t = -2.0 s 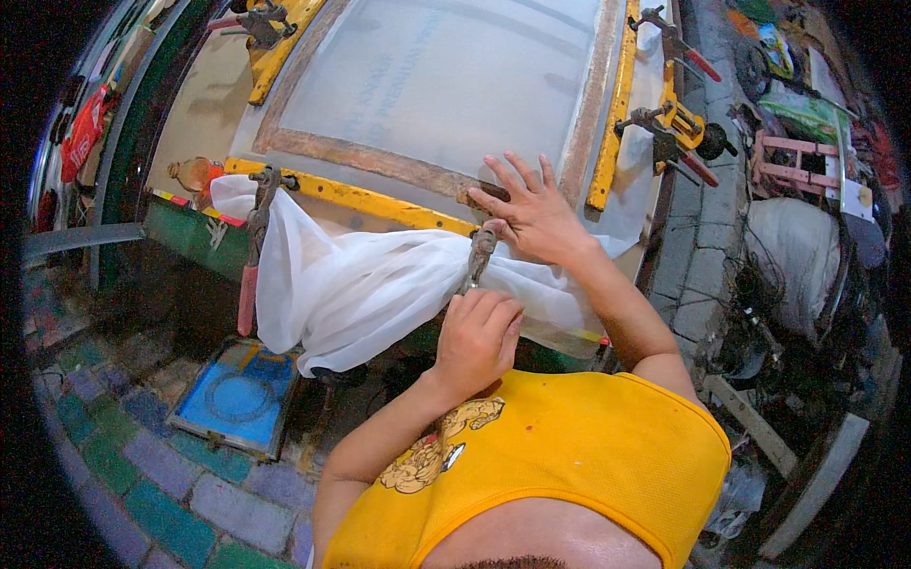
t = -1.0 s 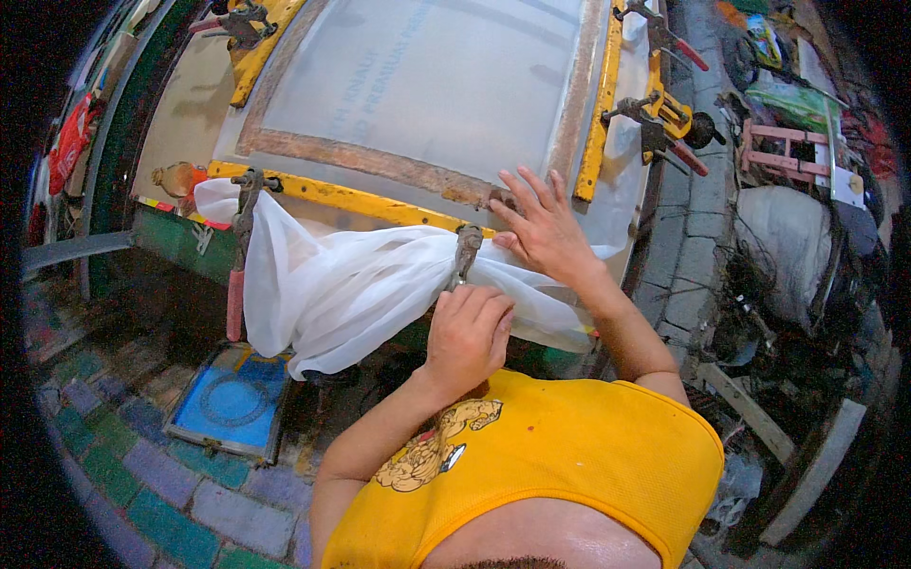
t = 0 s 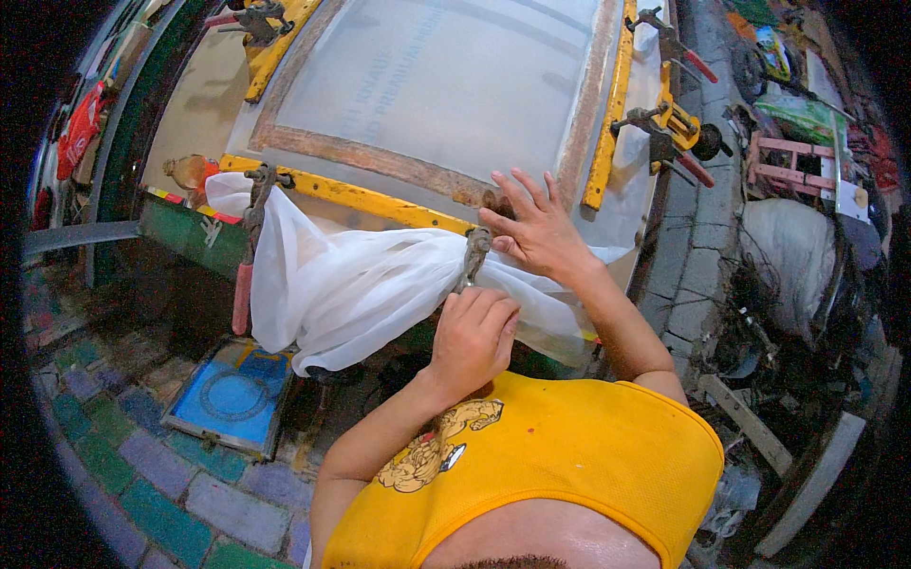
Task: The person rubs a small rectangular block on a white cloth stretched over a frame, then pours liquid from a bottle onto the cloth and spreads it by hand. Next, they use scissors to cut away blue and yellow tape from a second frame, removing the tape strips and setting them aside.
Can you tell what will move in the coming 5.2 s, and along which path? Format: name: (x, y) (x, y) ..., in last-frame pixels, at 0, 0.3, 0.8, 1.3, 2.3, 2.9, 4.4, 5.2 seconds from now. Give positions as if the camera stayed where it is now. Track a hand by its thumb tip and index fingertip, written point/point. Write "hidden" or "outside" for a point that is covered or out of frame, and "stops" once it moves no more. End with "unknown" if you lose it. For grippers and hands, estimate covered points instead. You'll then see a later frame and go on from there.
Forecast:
left hand: (511, 322)/(515, 308) (504, 329)/(506, 316) (408, 377)/(402, 365) (293, 425)/(288, 418) (149, 415)/(148, 410) (93, 297)/(93, 293) (126, 101)/(131, 99) outside
right hand: (492, 244)/(484, 214) (513, 238)/(512, 220) (462, 283)/(450, 258) (312, 410)/(286, 388) (181, 332)/(182, 312) (206, 187)/(210, 169) (154, 131)/(164, 122) (214, 82)/(225, 85)

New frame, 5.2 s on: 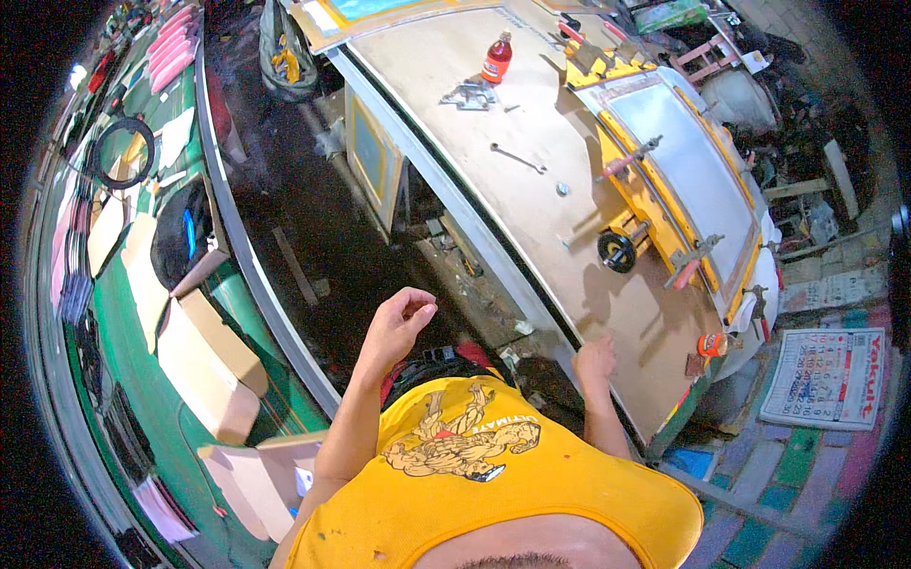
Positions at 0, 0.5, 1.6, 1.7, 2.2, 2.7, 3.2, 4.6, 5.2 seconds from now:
wooden screen frame with blue stencil and yellow tape: (367, 9) (367, 9) (367, 9) (367, 9) (367, 9) (367, 9) (367, 9) outside (389, 12)
left hand: (431, 308)/(430, 303) (342, 214)/(345, 212) (284, 52)/(288, 50) (281, 48)/(286, 46) (326, 45)/(329, 47) (342, 72)/(345, 75) (313, 72)/(317, 74) (285, 41)/(289, 42) (301, 41)/(306, 41)
right hand: (582, 349)/(596, 338) (459, 226)/(468, 210) (324, 63)/(325, 58) (319, 59)/(321, 53) (327, 79)/(336, 80) (346, 116)/(357, 120) (346, 99)/(354, 95) outside (371, 78)/(386, 93)

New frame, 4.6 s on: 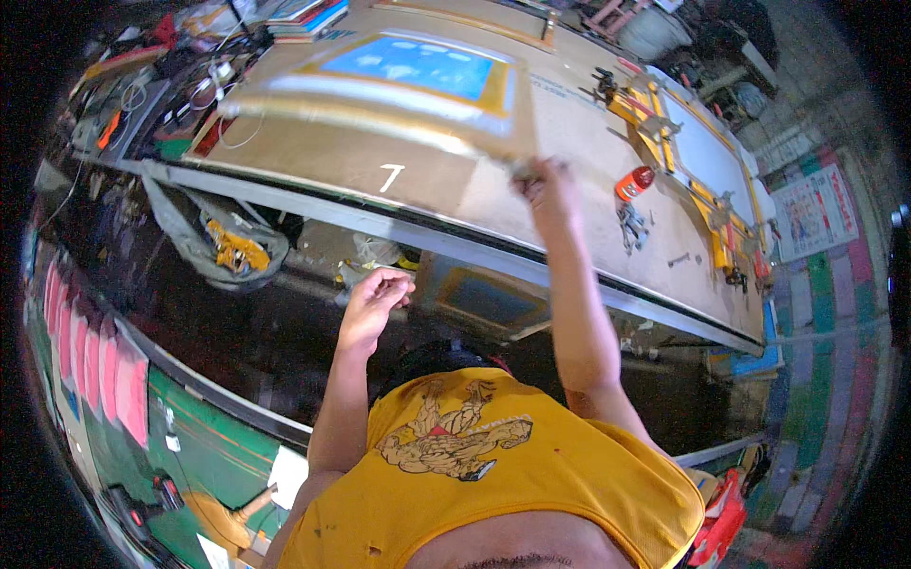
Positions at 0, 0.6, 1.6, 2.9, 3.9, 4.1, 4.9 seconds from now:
wooden screen frame with blue stencil and yellow tape: (406, 74) (437, 135) (471, 148) (471, 148) (471, 148) (471, 148) (476, 157)
yellow-handled scissors: hidden hidden (378, 41) (326, 72) (247, 128) (269, 138) (425, 211)
left hand: (405, 283)/(409, 280) (394, 257)/(395, 250) (310, 232)/(317, 232) (304, 151)/(308, 151) (310, 171)/(318, 181) (329, 184)/(334, 196) (403, 242)/(405, 233)
right hand: (536, 157)/(535, 158) (557, 265)/(569, 268) (439, 158)/(441, 145) (355, 123)/(364, 107) (317, 199)/(319, 191) (328, 212)/(334, 204) (470, 245)/(432, 264)

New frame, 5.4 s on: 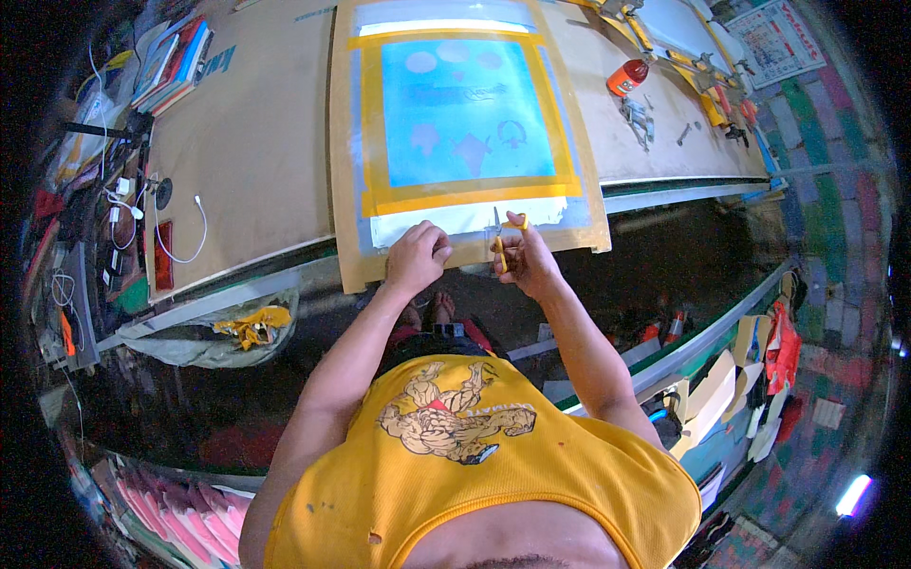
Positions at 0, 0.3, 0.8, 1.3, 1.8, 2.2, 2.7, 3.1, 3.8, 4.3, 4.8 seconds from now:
yellow-handled scissors: (504, 239) (508, 240) (514, 236) (508, 232) (493, 218) (496, 208) (482, 158) (478, 90) (534, 188) (496, 194) (491, 198)
left hand: (449, 251)/(441, 244) (449, 252)/(442, 244) (444, 252)/(437, 244) (447, 247)/(435, 242) (445, 247)/(436, 241) (445, 248)/(433, 244) (444, 255)/(434, 249) (442, 254)/(434, 249) (436, 234)/(440, 223) (431, 237)/(432, 225) (427, 233)/(431, 223)
right hand: (512, 211)/(496, 247) (522, 219)/(508, 254) (501, 218)/(492, 245) (485, 227)/(483, 245) (470, 217)/(473, 230) (474, 215)/(477, 236) (460, 167)/(463, 185) (454, 104)/(454, 110) (534, 209)/(525, 194) (490, 186)/(488, 173) (472, 187)/(474, 179)

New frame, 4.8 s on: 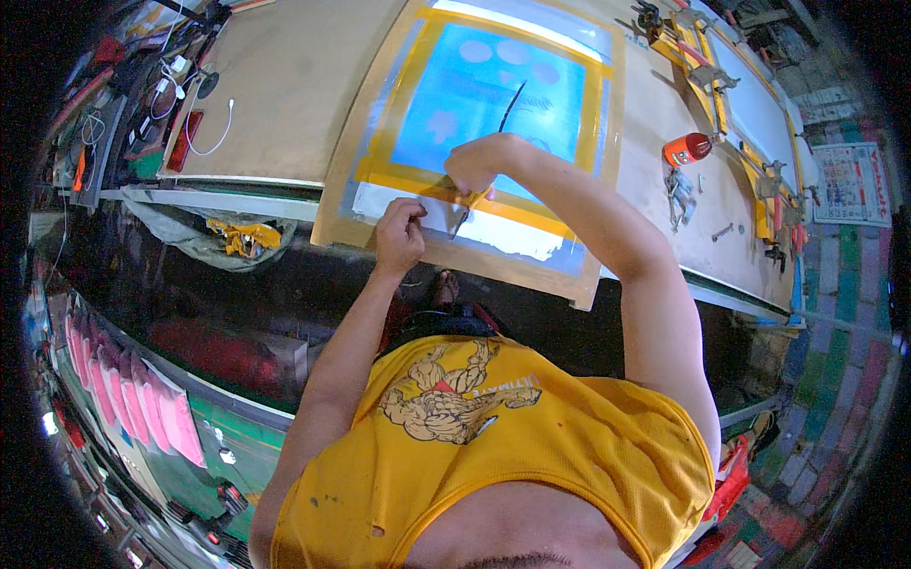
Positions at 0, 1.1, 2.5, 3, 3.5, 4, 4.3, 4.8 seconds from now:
wooden screen frame with blue stencil and yellow tape: (487, 117) (498, 121) (499, 127) (510, 136) (514, 138) (512, 136) (499, 135) (407, 117)
yellow-handled scissors: (467, 208) (530, 271) (469, 241) (464, 243) (440, 241) (492, 258) (474, 267) (541, 198)
left hand: (412, 219)/(418, 210) (475, 233)/(471, 219) (454, 227)/(459, 229) (478, 220)/(489, 223) (471, 197)/(490, 189) (396, 171)/(376, 166) (377, 173)/(372, 175) (388, 240)/(394, 234)
right hand: (476, 193)/(481, 186) (519, 276)/(515, 271) (484, 252)/(480, 242) (465, 255)/(465, 234) (436, 251)/(448, 233) (476, 265)/(481, 255) (459, 276)/(464, 266) (530, 203)/(530, 196)

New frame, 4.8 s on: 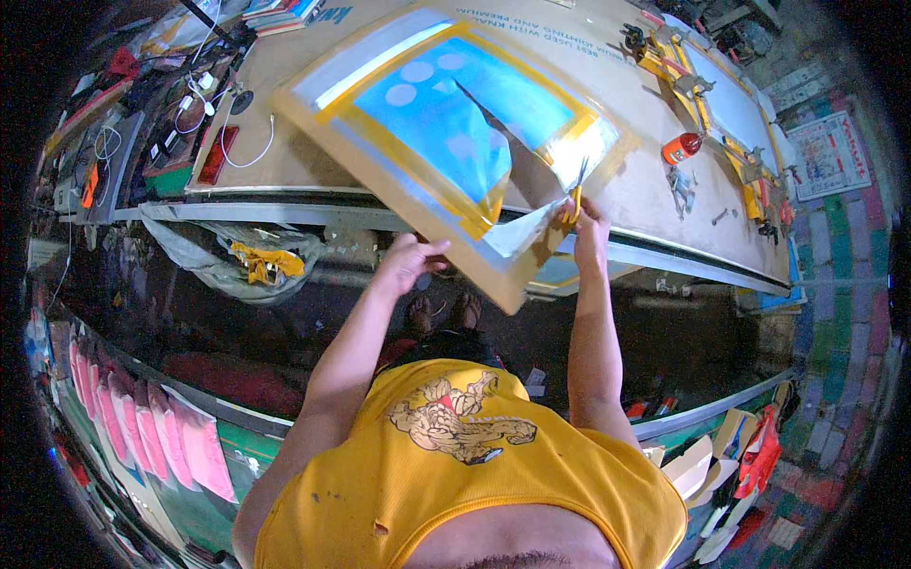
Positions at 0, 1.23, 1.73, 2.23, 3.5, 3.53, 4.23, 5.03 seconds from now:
wooden screen frame with blue stencil and yellow tape: (458, 131) (475, 155) (513, 164) (546, 168) (519, 170) (519, 168) (525, 167) (511, 175)
yellow-handled scissors: (576, 196) (564, 250) (571, 269) hidden (477, 249) (478, 247) (425, 245) (518, 277)
left hand: (446, 242)/(447, 238) (533, 236)/(534, 237) (587, 238)/(583, 240) (638, 193)/(640, 195) (497, 220)/(484, 220) (497, 217)/(485, 218) (503, 181)/(495, 189) (359, 150)/(354, 165)
right hand: (569, 200)/(565, 196) (580, 263)/(570, 248) (581, 281)/(574, 268) (496, 265)/(486, 241) (491, 261)/(480, 245) (490, 260)/(478, 244) (432, 258)/(429, 245) (506, 288)/(509, 275)

